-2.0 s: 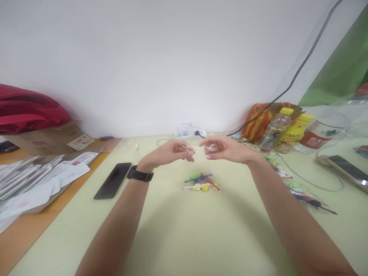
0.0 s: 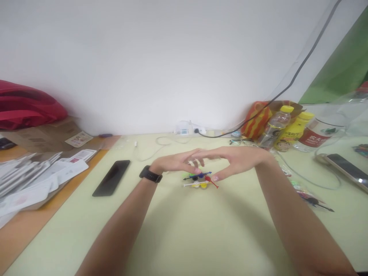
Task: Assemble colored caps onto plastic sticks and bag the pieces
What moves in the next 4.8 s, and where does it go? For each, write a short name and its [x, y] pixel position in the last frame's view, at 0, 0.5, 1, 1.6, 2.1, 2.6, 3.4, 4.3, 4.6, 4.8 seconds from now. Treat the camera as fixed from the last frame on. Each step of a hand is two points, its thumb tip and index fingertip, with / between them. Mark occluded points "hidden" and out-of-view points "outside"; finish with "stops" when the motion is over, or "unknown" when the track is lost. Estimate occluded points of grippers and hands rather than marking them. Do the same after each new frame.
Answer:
clear plastic bag: [193, 159] [189, 158] [184, 158] [185, 159] [194, 158] [196, 158] [189, 159] [188, 158] [190, 158] [192, 158]
green capped stick: [193, 174] [193, 174] [193, 174] [206, 137] [203, 152] [200, 156] [179, 166] [177, 164] [179, 164] [181, 165]
black capped stick: [195, 178] [195, 178] [195, 178] [195, 178] [195, 178] [195, 178] [195, 178] [198, 163] [210, 138] [206, 147]
left hand: [202, 174]/[213, 158] [189, 165]/[192, 150] [184, 170]/[187, 148] [186, 170]/[189, 149] [196, 166]/[201, 150] [196, 165]/[203, 151] [190, 160]/[196, 151] [187, 157]/[194, 150] [188, 157]/[197, 150] [190, 158]/[200, 150]
right hand: [216, 184]/[191, 162] [208, 155]/[204, 157] [203, 173]/[199, 174] [214, 137]/[213, 138] [208, 146]/[206, 148] [208, 148]/[208, 148] [210, 170]/[209, 171] [206, 155]/[207, 157] [218, 135]/[219, 139] [213, 144]/[215, 147]

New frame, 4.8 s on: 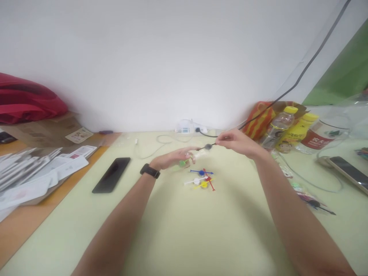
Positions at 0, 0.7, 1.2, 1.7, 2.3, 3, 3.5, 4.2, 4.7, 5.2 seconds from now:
clear plastic bag: [193, 157] [196, 159] [187, 151] [183, 141] [196, 157] [196, 158] [195, 159] [196, 160] [189, 148] [186, 143]
green capped stick: [182, 163] [185, 166] [181, 160] [184, 154] [186, 164] [188, 166] [186, 168] [190, 165] [186, 154] [180, 147]
black capped stick: [208, 146] [196, 161] [189, 152] [184, 145] [189, 160] [193, 163] [194, 163] [196, 163] [188, 145] [179, 144]
blue capped stick: [201, 172] [201, 172] [201, 172] [204, 162] [215, 136] [208, 144] [207, 154] [189, 170] [191, 154] [185, 154]
left hand: [192, 157]/[202, 149] [196, 161]/[206, 153] [184, 148]/[196, 145] [178, 137]/[193, 135] [194, 153]/[204, 150] [199, 158]/[207, 153] [200, 164]/[209, 152] [200, 156]/[207, 159] [192, 146]/[195, 148] [193, 149]/[190, 147]
right hand: [216, 143]/[217, 147] [209, 147]/[209, 150] [203, 172]/[201, 172] [202, 161]/[202, 164] [219, 135]/[218, 133] [214, 143]/[211, 143] [212, 147]/[208, 149] [207, 153]/[205, 155] [214, 137]/[211, 133] [205, 173]/[200, 172]

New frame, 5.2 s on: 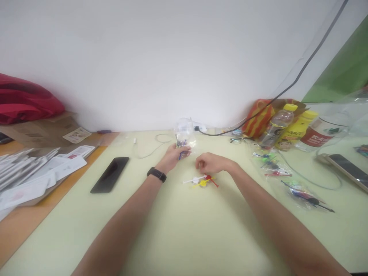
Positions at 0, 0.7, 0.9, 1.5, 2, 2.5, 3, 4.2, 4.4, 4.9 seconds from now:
clear plastic bag: [185, 142] [196, 154] [196, 154] [195, 153] [200, 153] [182, 142] [188, 147] [197, 155] stops
green capped stick: [179, 146] [187, 156] [188, 156] [187, 156] [195, 156] [179, 151] [184, 153] [191, 160] stops
black capped stick: [178, 143] [188, 151] [188, 151] [187, 151] [194, 151] [177, 145] [183, 147] [193, 154] stops
blue capped stick: [183, 153] [194, 155] [194, 155] [194, 154] [205, 160] [186, 148] [193, 151] [200, 161] stops
red capped stick: [208, 177] [210, 126] [204, 135] [201, 155] [202, 158] [183, 147] [189, 151] [197, 160] stops
yellow capped stick: [203, 183] [203, 183] [203, 183] [203, 183] [203, 183] [203, 183] [205, 181] [209, 141] [206, 145] [201, 157]
left hand: [192, 148]/[188, 146] [201, 159]/[198, 154] [201, 160]/[198, 154] [202, 159]/[199, 152] [203, 163]/[202, 156] [194, 150]/[191, 148] [199, 156]/[196, 151] [204, 165]/[201, 159] stops
right hand: [204, 172]/[198, 170] [218, 122]/[220, 120] [209, 132]/[204, 131] [208, 142]/[202, 142] [203, 141]/[199, 143] [204, 142]/[202, 136] [214, 180]/[215, 180] [216, 137]/[210, 134] [214, 140]/[209, 140] [212, 140]/[211, 141]

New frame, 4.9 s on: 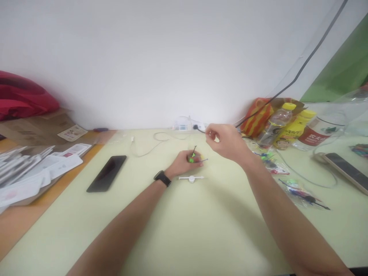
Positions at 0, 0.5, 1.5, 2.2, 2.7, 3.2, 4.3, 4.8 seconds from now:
clear plastic bag: [197, 154] [190, 148] [196, 152] [192, 149] [194, 159] [196, 153] [195, 150] [194, 156]
green capped stick: [191, 159] [186, 154] [190, 158] [187, 154] [188, 164] [190, 160] [187, 154] [187, 160]
black capped stick: [193, 154] [186, 148] [192, 152] [187, 148] [189, 153] [192, 153] [192, 151] [192, 155]
blue capped stick: [201, 161] [195, 154] [200, 159] [197, 154] [194, 168] [196, 162] [192, 159] [193, 165]
red capped stick: [196, 159] [191, 152] [196, 158] [192, 153] [192, 163] [195, 159] [193, 156] [193, 161]
yellow capped stick: [199, 156] [194, 151] [198, 156] [195, 150] [197, 162] [200, 157] [198, 154] [198, 160]
white capped stick: [191, 179] [188, 178] [203, 139] [195, 153] hidden hidden hidden hidden
left hand: [204, 165]/[201, 159] [197, 159]/[195, 151] [203, 162]/[200, 156] [201, 158]/[198, 155] [199, 155]/[201, 154] [195, 146]/[195, 147] [187, 138]/[185, 141] [186, 139]/[184, 144]
right hand: [210, 139]/[209, 140] [187, 178]/[190, 178] [207, 137]/[202, 135] [204, 132]/[203, 131] [200, 146]/[199, 133] [202, 142]/[206, 145] [209, 138]/[212, 141] [205, 138]/[207, 141]

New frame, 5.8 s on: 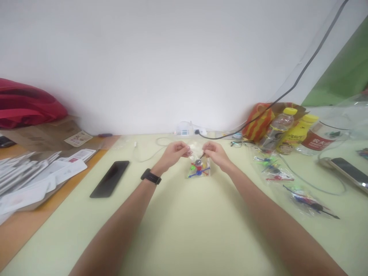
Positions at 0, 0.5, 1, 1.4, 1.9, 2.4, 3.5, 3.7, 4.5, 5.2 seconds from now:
clear plastic bag: [198, 163] [197, 160] [198, 157] [196, 154] [195, 156] [195, 160] [197, 163] [196, 164] [196, 162] [196, 160]
green capped stick: [193, 168] [191, 165] [192, 161] [191, 158] [189, 161] [189, 165] [191, 168] [189, 168] [190, 168] [190, 165]
black capped stick: [198, 162] [195, 161] [196, 158] [195, 155] [193, 158] [193, 163] [195, 165] [194, 165] [194, 162] [194, 160]
blue capped stick: [199, 172] [197, 169] [197, 167] [196, 163] [193, 167] [195, 168] [197, 173] [195, 174] [195, 172] [195, 169]
red capped stick: [200, 168] [197, 166] [198, 163] [196, 160] [194, 163] [195, 166] [197, 169] [195, 170] [195, 168] [195, 165]
yellow capped stick: [204, 166] [201, 164] [203, 161] [201, 158] [200, 162] [200, 164] [202, 167] [200, 168] [201, 165] [200, 163]
left hand: [192, 147]/[190, 152] [192, 150]/[190, 151] [188, 146]/[190, 143] [187, 140]/[189, 141] [193, 147]/[193, 142] [196, 152]/[196, 154] [194, 152]/[194, 153] [192, 151]/[192, 151] [189, 151]/[191, 148] [189, 150]/[190, 149]
right hand: [205, 154]/[203, 150] [204, 149]/[205, 150] [209, 144]/[206, 142] [211, 142]/[206, 143] [203, 143]/[202, 144] [198, 150]/[198, 153] [204, 153]/[204, 153] [205, 152]/[206, 152] [205, 151]/[205, 147] [206, 150]/[204, 148]

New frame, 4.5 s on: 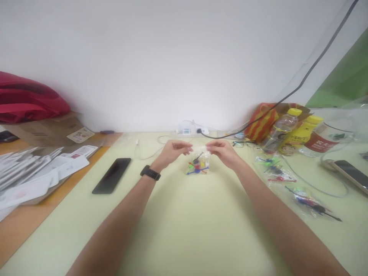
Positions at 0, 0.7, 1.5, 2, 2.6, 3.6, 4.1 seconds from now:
left hand: [191, 149]/[193, 147] [191, 149]/[192, 147] [191, 148]/[191, 147] [190, 149]/[189, 147] [190, 149]/[189, 148] [196, 151]/[196, 152] [196, 153]/[190, 155]
right hand: [207, 150]/[207, 146] [208, 149]/[207, 147] [205, 147]/[204, 145] [205, 149]/[204, 147] [204, 148]/[203, 148] [200, 151]/[200, 154] [201, 153]/[206, 158]

